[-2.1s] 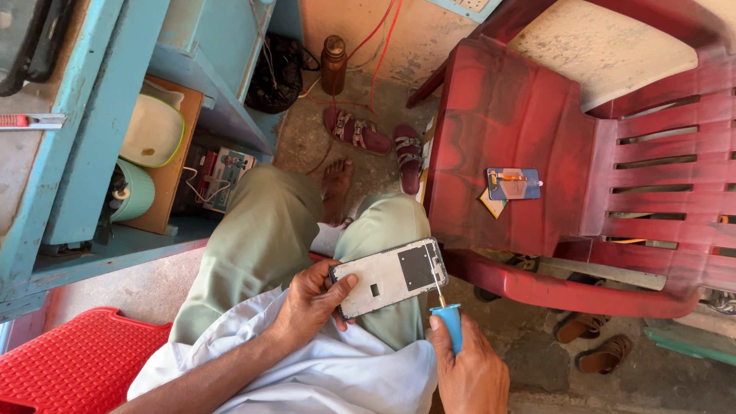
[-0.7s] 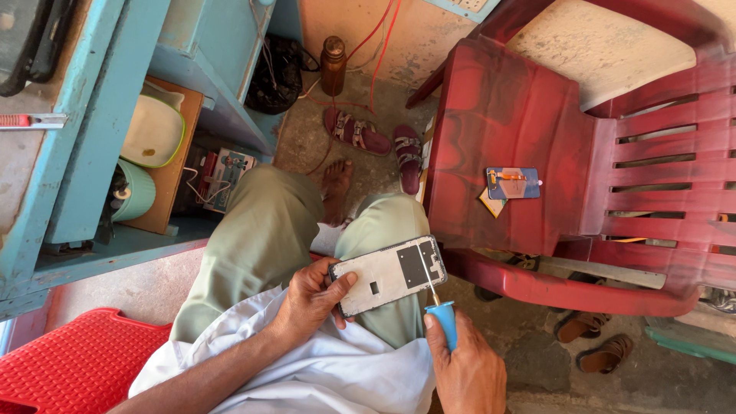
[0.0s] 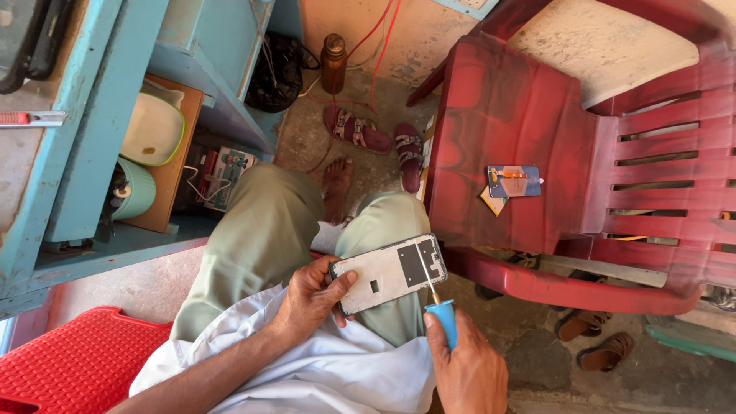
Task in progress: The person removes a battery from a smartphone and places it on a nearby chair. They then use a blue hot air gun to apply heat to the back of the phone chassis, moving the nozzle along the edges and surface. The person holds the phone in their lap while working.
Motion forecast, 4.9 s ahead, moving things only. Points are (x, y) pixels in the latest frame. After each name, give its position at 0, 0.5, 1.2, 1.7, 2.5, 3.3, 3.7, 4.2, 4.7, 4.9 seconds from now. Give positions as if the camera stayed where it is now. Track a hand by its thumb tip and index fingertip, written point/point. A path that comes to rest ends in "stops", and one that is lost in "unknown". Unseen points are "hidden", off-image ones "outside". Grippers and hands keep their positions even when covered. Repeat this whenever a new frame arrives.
smartphone chassis: (388, 275) (388, 275) (386, 281) (388, 287) (386, 290) (382, 289) (382, 292) (381, 296) stops
blue handheld tool with metal tip: (443, 320) (465, 313) (459, 289) (459, 299) (457, 300) (454, 297) (454, 308) (446, 322) stops
left hand: (351, 275)/(355, 279) (350, 275)/(355, 278) (369, 273)/(367, 241) (414, 251)/(412, 244) (405, 257)/(399, 253) (320, 244)/(314, 245) (415, 261)/(410, 256) (401, 264)/(406, 259) (396, 262)/(403, 259) (387, 267)/(403, 261)
right hand: (430, 318)/(454, 306) (451, 310)/(473, 301) (432, 283)/(454, 273) (429, 290)/(457, 279) (430, 291)/(454, 284) (429, 290)/(452, 283) (425, 299)/(455, 291) (417, 309)/(457, 305) stops

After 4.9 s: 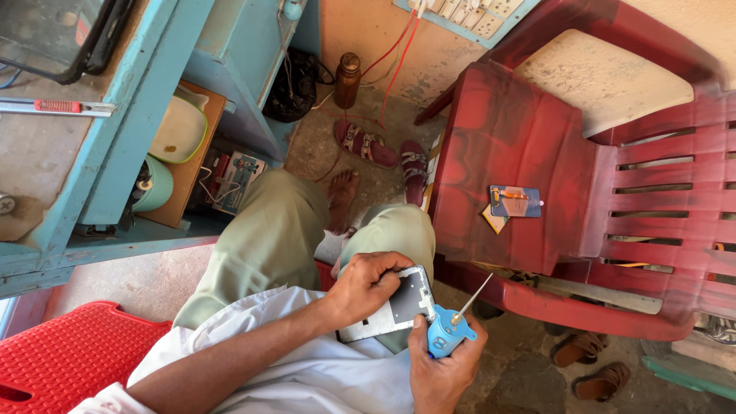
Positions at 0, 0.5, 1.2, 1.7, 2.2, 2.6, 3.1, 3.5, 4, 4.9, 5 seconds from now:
blue handheld tool with metal tip: (446, 332) (443, 332) (444, 332) (442, 333) (443, 330) (454, 326) (449, 327) (447, 328) (446, 328) (450, 313) (453, 307)
left hand: (392, 274)/(408, 269) (399, 273)/(409, 268) (411, 276)/(413, 265) (409, 287)/(409, 276) (401, 260)/(398, 257) (348, 237)/(344, 241) (405, 279)/(396, 276) (391, 279)/(399, 277) (392, 280)/(398, 276) (401, 267)/(394, 268) (403, 264)/(398, 263)
right hand: (416, 319)/(454, 316) (414, 320)/(453, 316) (415, 319)/(452, 318) (415, 320)/(450, 316) (416, 320)/(451, 315) (426, 317)/(452, 309) (419, 319)/(449, 309) (418, 320)/(448, 311) (418, 318)/(448, 311) (422, 306)/(445, 298) (424, 300)/(446, 294)

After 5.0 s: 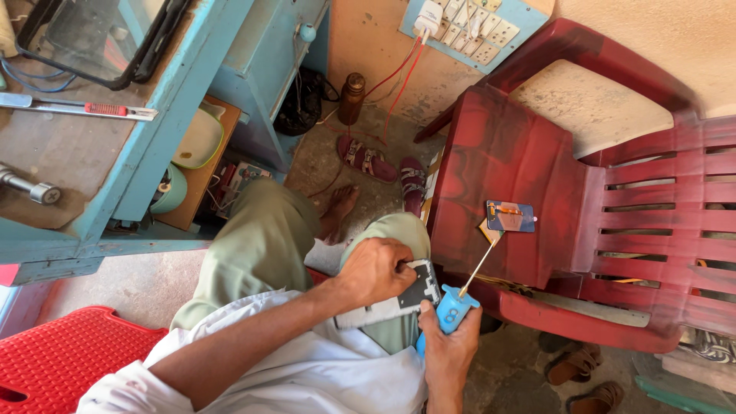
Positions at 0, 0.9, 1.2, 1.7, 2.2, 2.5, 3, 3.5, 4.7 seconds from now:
smartphone chassis: (385, 296) (392, 284) (394, 283) (389, 282) (385, 280) (385, 280) (389, 280) (402, 278) (384, 281)
blue handheld tool with metal tip: (452, 310) (445, 298) (446, 299) (444, 298) (442, 297) (442, 297) (445, 303) (443, 334) (436, 344)
left hand: (406, 267)/(400, 266) (413, 254)/(407, 252) (406, 261)/(412, 253) (404, 261)/(409, 253) (392, 255)/(402, 244) (385, 255)/(385, 251) (402, 258)/(397, 254) (372, 261)/(372, 234) (356, 272)/(354, 272)
right hand: (424, 303)/(446, 298) (423, 293)/(445, 289) (424, 293)/(446, 288) (422, 292)/(443, 290) (421, 291)/(441, 288) (422, 290)/(441, 288) (422, 295)/(441, 294) (419, 332)/(446, 321) (427, 345)/(445, 330)

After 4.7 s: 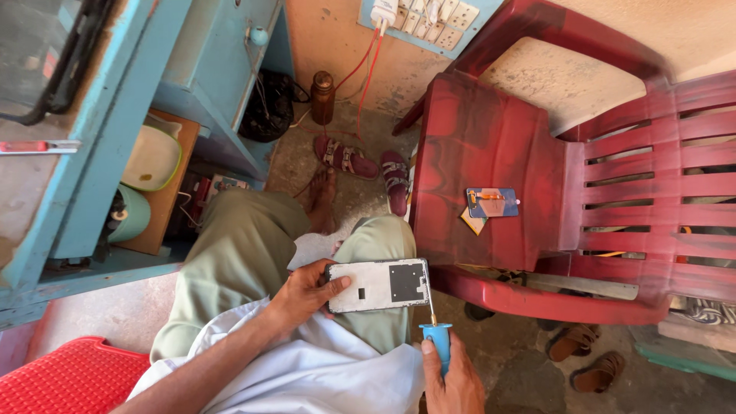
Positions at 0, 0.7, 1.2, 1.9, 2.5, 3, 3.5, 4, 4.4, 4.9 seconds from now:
blue handheld tool with metal tip: (437, 343) (419, 391) (450, 389) (440, 344) (440, 344) (441, 338) stops
left hand: (348, 279)/(347, 278) (350, 338)/(357, 329) (312, 296)/(314, 296) (350, 286)/(354, 274) stops
right hand: (427, 345)/(445, 328) (419, 404)/(423, 369) (452, 402)/(451, 372) (429, 352)/(452, 327) (429, 342)/(443, 334) (430, 337)/(444, 330) stops

